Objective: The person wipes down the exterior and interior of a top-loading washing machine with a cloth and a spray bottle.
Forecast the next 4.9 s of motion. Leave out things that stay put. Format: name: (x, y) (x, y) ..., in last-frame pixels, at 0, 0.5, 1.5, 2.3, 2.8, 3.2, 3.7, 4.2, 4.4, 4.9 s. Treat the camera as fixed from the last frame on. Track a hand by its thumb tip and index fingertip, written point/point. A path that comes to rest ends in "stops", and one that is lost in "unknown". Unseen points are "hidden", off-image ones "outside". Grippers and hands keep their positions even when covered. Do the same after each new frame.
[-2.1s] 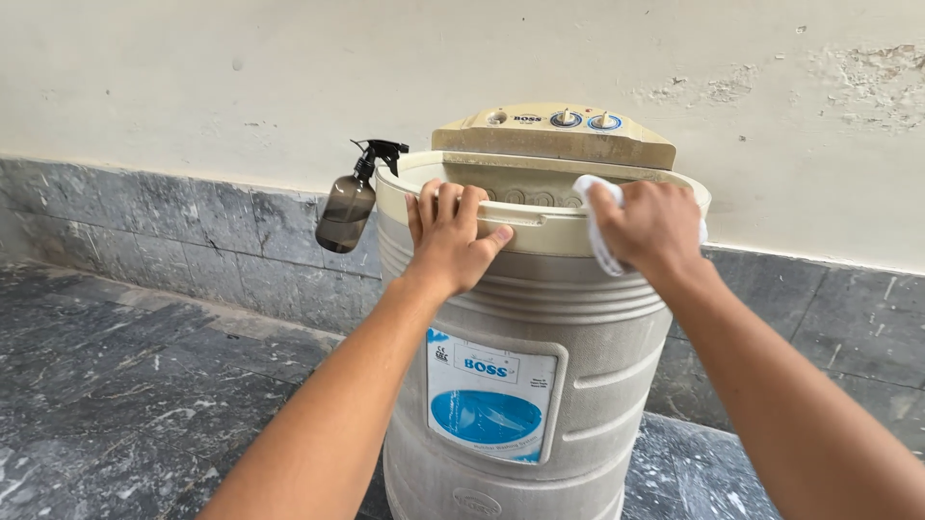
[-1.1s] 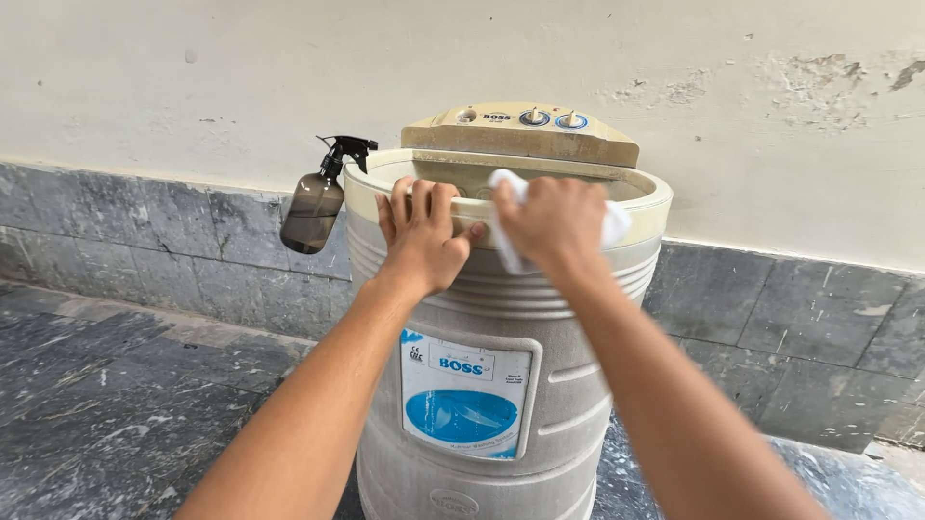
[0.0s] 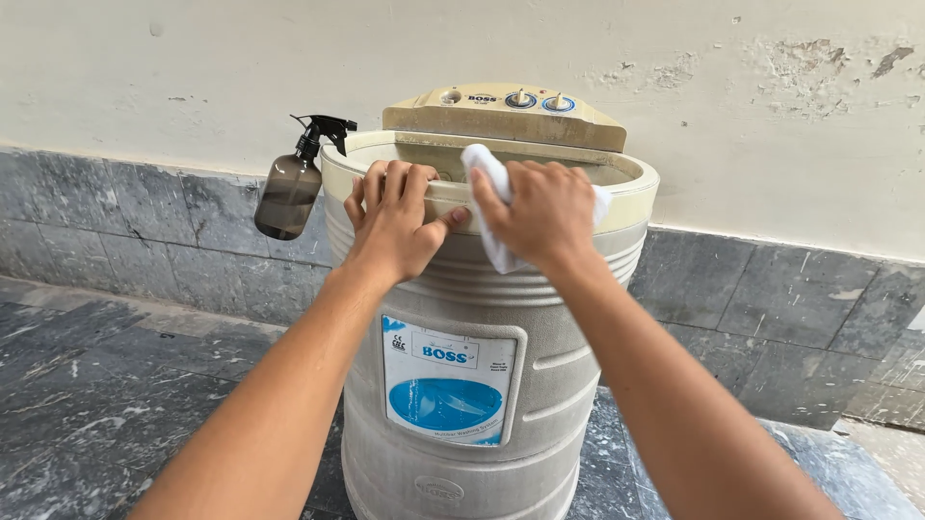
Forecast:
white cloth: (497, 202) (541, 202) (546, 267) (583, 295) (588, 304) (586, 305) (566, 320) (602, 301) (570, 315) (604, 295)
right hand: (477, 178)/(507, 205) (534, 163)/(555, 198) (517, 277)/(580, 240) (593, 282)/(628, 289) (601, 294)/(625, 293) (595, 295)/(624, 299) (572, 312)/(610, 314) (617, 288)/(622, 284) (584, 302)/(617, 308) (617, 282)/(623, 280)

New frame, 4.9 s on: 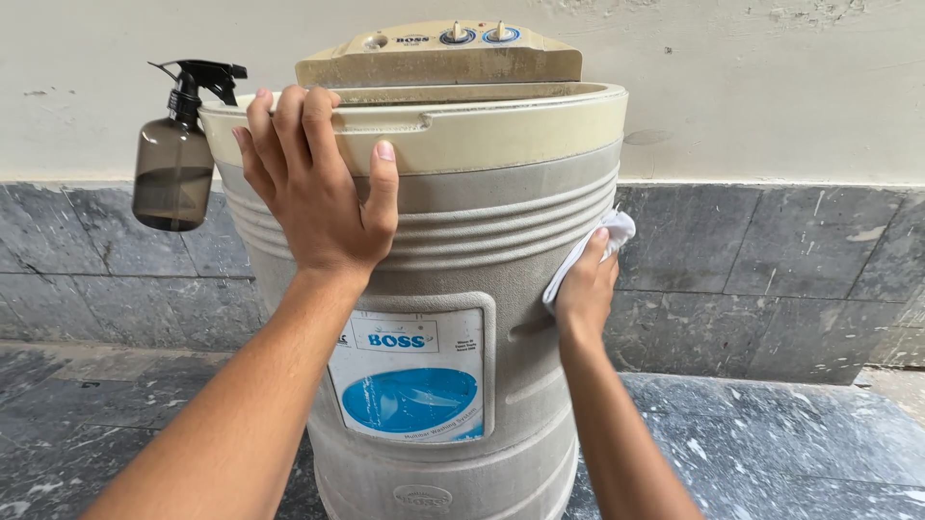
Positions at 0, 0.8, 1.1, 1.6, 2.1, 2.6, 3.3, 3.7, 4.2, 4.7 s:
white cloth: (590, 253) (560, 243) (493, 271) (456, 266) (485, 171) (449, 125) (465, 186) (483, 209) (468, 198) (470, 185)
dark translucent spray bottle: (176, 156) (176, 156) (176, 156) (176, 156) (176, 156) (176, 156) (176, 156) (222, 147) (181, 109) outside
left hand: (381, 152)/(331, 97) (379, 145)/(328, 95) (375, 147)/(325, 96) (371, 145)/(318, 94) (370, 138)/(310, 86) (375, 140)/(328, 120) (269, 73)/(273, 95) (250, 162)/(213, 131) (191, 89)/(171, 94) outside
right hand: (604, 233)/(610, 233) (564, 228)/(613, 214) (449, 283)/(522, 241) (402, 295)/(457, 237) (434, 172)/(496, 103) (416, 87)/(471, 130) (430, 144)/(491, 187) (456, 176)/(503, 222) (438, 164)/(489, 211) (440, 143)/(490, 196)

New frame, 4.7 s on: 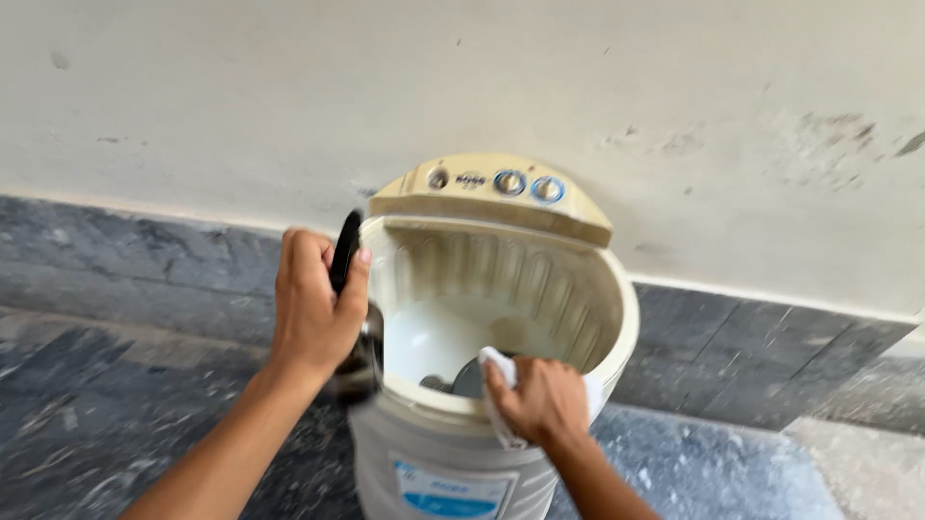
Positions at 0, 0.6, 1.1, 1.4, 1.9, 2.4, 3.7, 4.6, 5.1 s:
white cloth: (506, 393) (542, 336) (526, 453) (506, 455) (447, 448) (474, 490) (391, 505) (405, 488) (436, 511)
dark translucent spray bottle: (357, 325) (470, 507) outside outside outside outside outside outside outside
left hand: (365, 247)/(335, 263) (488, 395)/(457, 410) (497, 479)/(480, 481) (468, 472)/(462, 481) (482, 456)/(461, 468) (476, 487)/(488, 463) (394, 449)/(379, 445) (377, 452)/(377, 433) (468, 513)/(437, 465)
right hand: (489, 365)/(518, 390) (561, 306)/(543, 309) (530, 408)/(497, 413) (500, 406)/(476, 418) outside/(477, 417) (503, 474)/(498, 435) (485, 493)/(486, 490) (460, 509)/(467, 489) (483, 461)/(468, 478)

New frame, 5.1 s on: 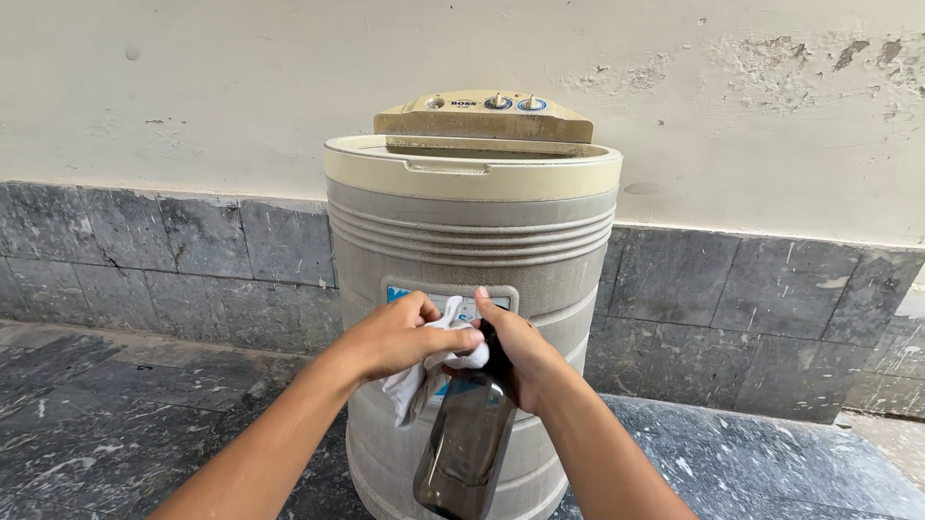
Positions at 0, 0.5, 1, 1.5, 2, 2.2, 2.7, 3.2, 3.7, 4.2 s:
white cloth: (431, 361) (419, 346) (437, 322) (433, 287) (373, 222) (433, 225) (448, 237) (462, 243) (368, 235) (472, 258)
dark translucent spray bottle: (468, 426) (493, 417) (481, 393) (469, 382) (541, 297) (562, 264) (550, 269) (568, 272) (554, 267) (566, 275)
left hand: (467, 348)/(433, 321) (409, 329)/(409, 299) (416, 314)/(390, 287) (436, 285)/(432, 295) (402, 254)/(358, 200) (435, 264)/(420, 182) (483, 268)/(469, 210) (484, 265)/(501, 221) (401, 253)/(363, 206) (507, 293)/(514, 237)
right hand: (483, 291)/(468, 330) (473, 311)/(485, 329) (460, 315)/(487, 293) (446, 294)/(465, 279) (521, 219)/(519, 211) (530, 203)/(524, 163) (529, 205)/(512, 154) (540, 205)/(513, 153) (530, 211)/(514, 154) (533, 218)/(512, 159)

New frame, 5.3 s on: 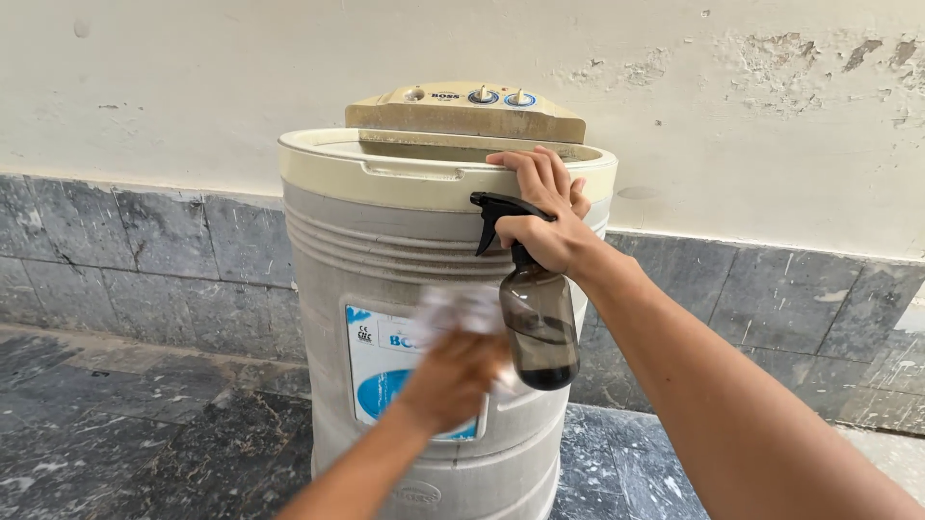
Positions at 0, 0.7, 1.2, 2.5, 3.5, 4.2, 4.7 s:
white cloth: (462, 329) (447, 329) (437, 339) (361, 405) (426, 183) stops
dark translucent spray bottle: (536, 308) (538, 309) (527, 336) (536, 403) (562, 459) (554, 457) (552, 513)
left hand: (478, 365)/(501, 334) (479, 366)/(500, 321) (459, 384)/(490, 336) (353, 448)/(400, 410) (428, 201)/(447, 149) (437, 204)/(444, 146) (438, 206)/(448, 143)
right hand: (508, 243)/(495, 167) (514, 245)/(497, 161) (514, 272)/(520, 167) (520, 330)/(519, 240) (554, 353)/(549, 373) (558, 355)/(554, 356) (558, 400)/(547, 408)

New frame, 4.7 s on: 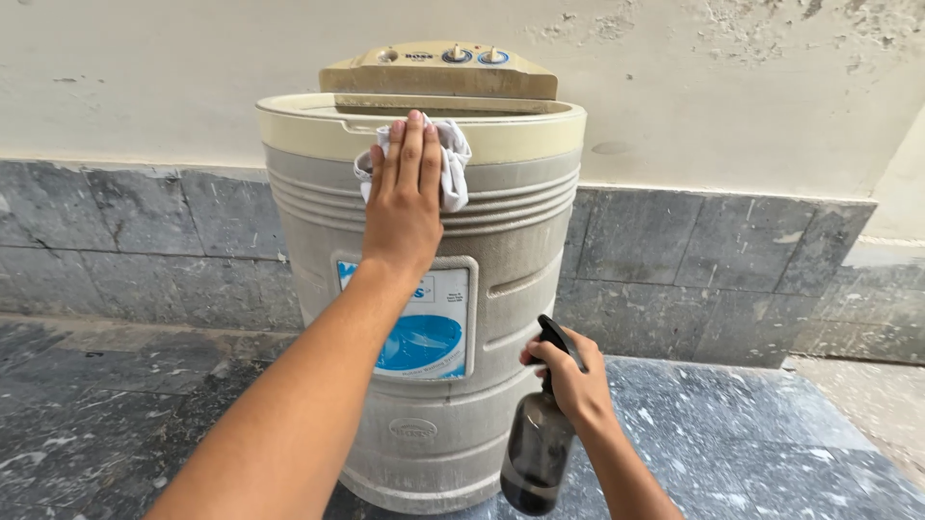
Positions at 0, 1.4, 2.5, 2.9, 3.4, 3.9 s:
dark translucent spray bottle: (539, 433) outside (519, 471) (508, 464) (509, 463) (509, 456)
right hand: (541, 344)/(532, 351) (533, 435)/(529, 452) (509, 384)/(508, 399) (509, 376)/(506, 397) stops

